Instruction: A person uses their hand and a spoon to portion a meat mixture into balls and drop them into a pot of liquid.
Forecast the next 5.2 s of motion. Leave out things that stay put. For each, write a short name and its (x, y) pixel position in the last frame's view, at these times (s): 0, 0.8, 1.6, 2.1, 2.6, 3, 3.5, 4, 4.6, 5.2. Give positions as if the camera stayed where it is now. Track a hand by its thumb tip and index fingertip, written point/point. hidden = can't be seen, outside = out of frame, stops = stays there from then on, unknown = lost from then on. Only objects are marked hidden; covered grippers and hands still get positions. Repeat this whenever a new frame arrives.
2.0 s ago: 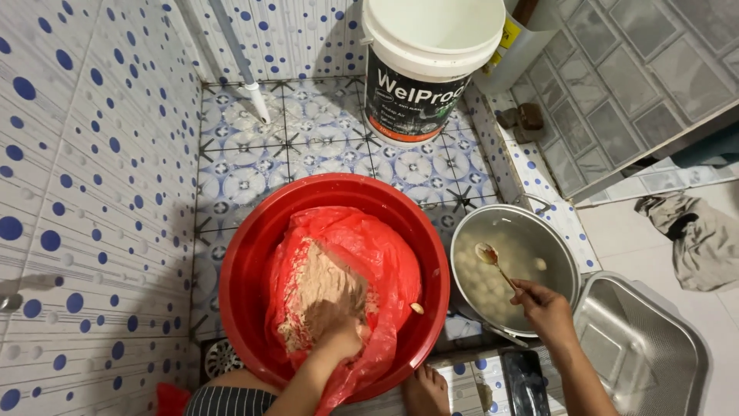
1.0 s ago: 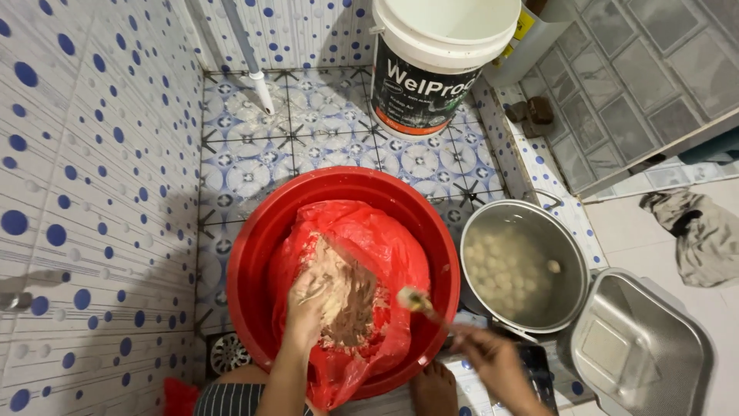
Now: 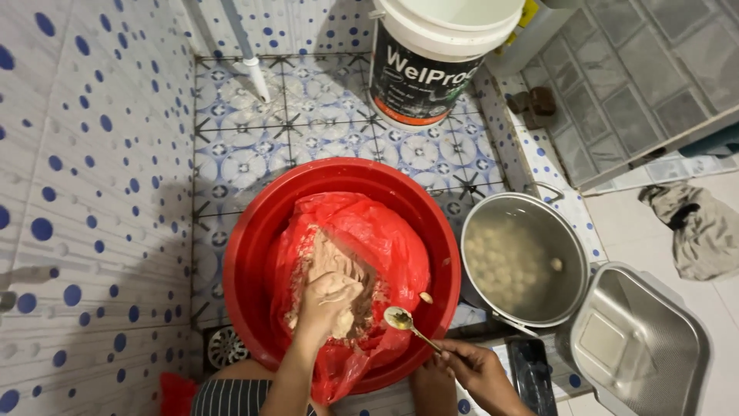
gold metal spoon: (415, 330) (417, 332) (417, 336) (418, 336) (418, 331) (417, 323) (410, 285) (376, 287) (373, 299) (451, 268)
handful of beige meat paste: (338, 300) (334, 304) (331, 308) (336, 303) (333, 304) (339, 301) (347, 302) (356, 304) (357, 309) (348, 296)
beige meatball: hidden hidden hidden hidden hidden hidden hidden (352, 295) (355, 293) (438, 254)
left hand: (353, 291)/(353, 283) (343, 281)/(346, 284) (338, 284)/(344, 288) (353, 301)/(346, 294) (351, 285)/(339, 304) (358, 300)/(350, 289) (360, 285)/(359, 298) (379, 301)/(369, 291) (369, 303)/(348, 285) (358, 295)/(353, 301)
right hand: (442, 359)/(431, 347) (448, 360)/(437, 346) (449, 364)/(438, 350) (448, 365)/(437, 350) (448, 360)/(437, 345) (448, 352)/(436, 336) (442, 317)/(432, 299) (424, 325)/(402, 298) (411, 331)/(395, 314) (478, 299)/(469, 286)

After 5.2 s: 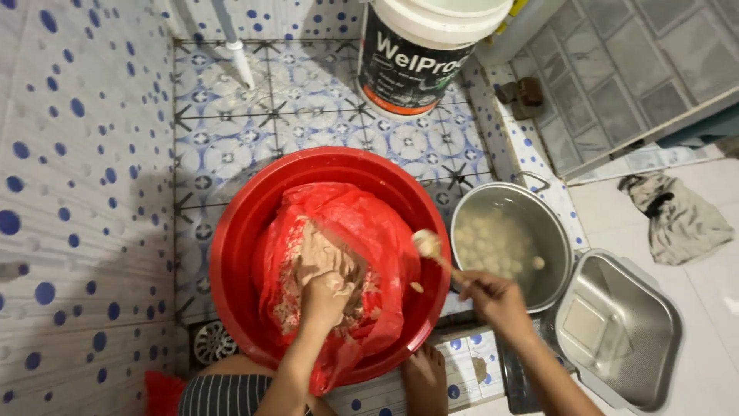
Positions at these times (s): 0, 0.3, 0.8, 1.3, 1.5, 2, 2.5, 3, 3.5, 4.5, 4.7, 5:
gold metal spoon: (440, 259) (491, 255) (449, 255) (379, 316) (377, 322) (392, 312) (401, 312) stops
handful of beige meat paste: (337, 289) (334, 288) (332, 296) (342, 300) (354, 296) (327, 287) (331, 290) (329, 294) (327, 295) (326, 294) (327, 298) (333, 296)
beige meatball: (427, 245) (480, 244) hidden hidden hidden hidden hidden hidden hidden hidden hidden hidden
left hand: (347, 288)/(342, 294) (349, 286)/(342, 291) (351, 278)/(334, 281) (321, 268)/(334, 259) (373, 290)/(366, 271) (335, 275)/(333, 266) (345, 282)/(338, 280) (346, 280)/(345, 276) (344, 287)/(337, 278) (350, 289)/(339, 285) (329, 271)/(338, 274) (352, 297)/(351, 284)
right hand: (467, 289)/(458, 277) (507, 279)/(502, 271) (474, 285)/(466, 274) (413, 336)/(397, 327) (411, 337)/(394, 330) (428, 335)/(412, 326) (435, 337)/(421, 326) stops

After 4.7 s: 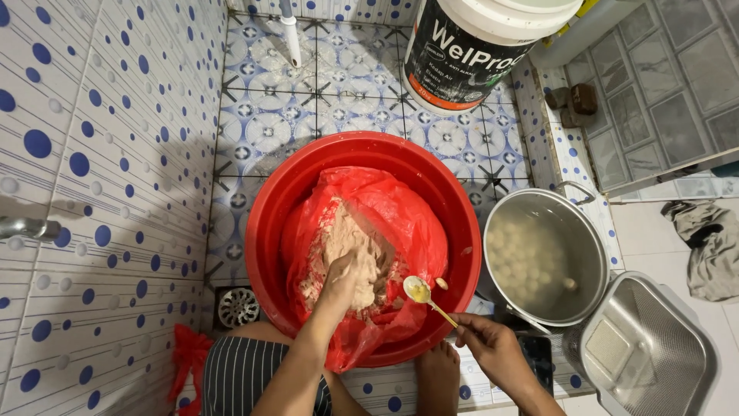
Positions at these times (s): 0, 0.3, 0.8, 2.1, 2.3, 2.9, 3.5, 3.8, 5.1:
gold metal spoon: (432, 304) (432, 303) (432, 304) (434, 275) (415, 266) (397, 272) (403, 288) (487, 255) (411, 314)
handful of beige meat paste: (360, 278) (365, 278) (359, 277) (369, 271) (373, 280) (375, 287) (372, 261) (374, 266) (381, 282)
beige meatball: hidden hidden hidden hidden (370, 268) (372, 265) (388, 274) (474, 237) hidden
left hand: (367, 253)/(372, 257) (384, 281)/(384, 268) (368, 262)/(372, 270) (392, 276)/(387, 257) (395, 282)/(387, 260) (391, 278)/(390, 266) (384, 281)/(380, 248) (385, 272)/(381, 250) (379, 254)/(386, 243)
right hand: (465, 335)/(451, 319) (465, 336)/(451, 319) (463, 334)/(450, 320) (467, 311)/(456, 291) (452, 307)/(440, 282) (433, 309)/(419, 280) (439, 312)/(424, 305) (515, 289)/(505, 279) (443, 333)/(431, 327)

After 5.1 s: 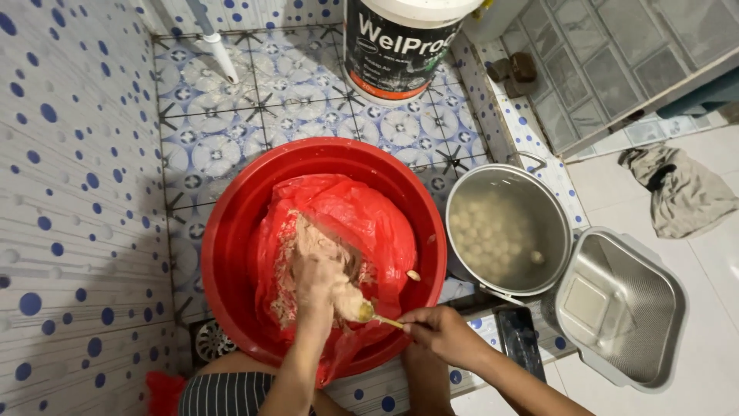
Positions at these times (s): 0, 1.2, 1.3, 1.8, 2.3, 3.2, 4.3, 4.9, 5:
gold metal spoon: (378, 318) (399, 307) (398, 307) (400, 308) (399, 309) (400, 307) (406, 303) hidden hidden
left hand: (334, 264)/(340, 251) (324, 266)/(329, 264) (348, 278)/(347, 272) (351, 288)/(342, 280) (348, 292)/(348, 276) (354, 287)/(349, 277) (353, 296)/(349, 284) (350, 284)/(346, 274) (355, 287)/(346, 274)
right hand: (411, 330)/(399, 327) (429, 327)/(419, 320) (428, 328)/(419, 322) (429, 329)/(421, 321) (429, 329)/(420, 320) (430, 329)/(420, 323) (441, 325)/(431, 314) (373, 356)/(366, 332) (362, 351)/(356, 328)

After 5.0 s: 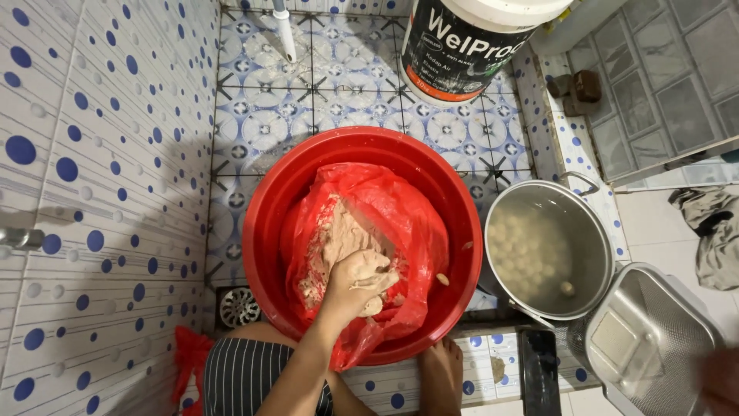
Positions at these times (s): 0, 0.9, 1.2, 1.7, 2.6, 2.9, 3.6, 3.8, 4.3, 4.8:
gold metal spoon: hidden (404, 269) (402, 278) (474, 260) (486, 253) (422, 297) (419, 301) (424, 291) (418, 304) (422, 306)
handful of beige meat paste: (371, 278) (380, 289) (377, 284) (370, 272) (370, 280) (372, 292) (395, 281) (364, 268) (346, 273) (361, 272)
beige meatball: hidden (374, 272) (382, 272) (463, 243) hidden hidden hidden hidden hidden hidden
left hand: (395, 278)/(386, 264) (399, 280)/(395, 271) (391, 276)/(371, 257) (379, 271)/(372, 278) (385, 262)/(372, 270) (369, 256)/(359, 243) (412, 280)/(411, 266) (377, 259)/(379, 250) (364, 260)/(355, 251) (371, 251)/(374, 259)
right hand: (391, 343)/(388, 319) (444, 306)/(432, 282) (433, 309)/(421, 296) (497, 290)/(487, 282) (509, 285)/(502, 279) (456, 324)/(441, 311) (449, 326)/(433, 316) (452, 317)/(440, 310) (437, 327)/(431, 330) (439, 328)/(434, 332)

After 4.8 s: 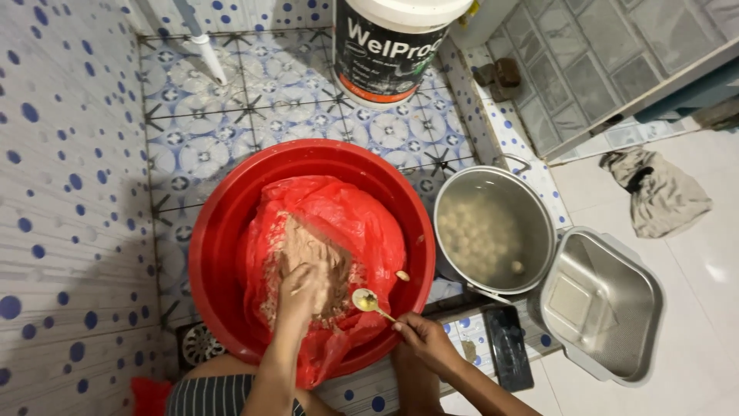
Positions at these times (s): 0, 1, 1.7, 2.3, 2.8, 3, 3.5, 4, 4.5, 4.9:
gold metal spoon: (379, 310) (377, 311) (385, 293) (349, 275) (342, 283) (339, 291) (376, 273) (475, 232) (470, 242) (507, 229)
handful of beige meat paste: (312, 288) (318, 293) (320, 292) (328, 296) (330, 302) (328, 300) (324, 290) (317, 288) stops
beige meatball: hidden hidden (315, 282) (325, 292) (324, 287) (323, 287) (361, 260) hidden hidden hidden
left hand: (318, 265)/(324, 272) (335, 278)/(332, 285) (340, 284)/(331, 289) (349, 300)/(342, 287) (345, 293)/(340, 279) (340, 297)/(334, 281) (333, 285)/(329, 286) stops
right hand: (398, 328)/(393, 333) (396, 328)/(391, 334) (404, 314)/(397, 318) (390, 306)/(374, 282) (384, 312)/(368, 286) (380, 319)/(363, 299) (408, 295)/(396, 290) (491, 254)/(487, 247) (492, 261)/(486, 252) (526, 249)/(515, 241)

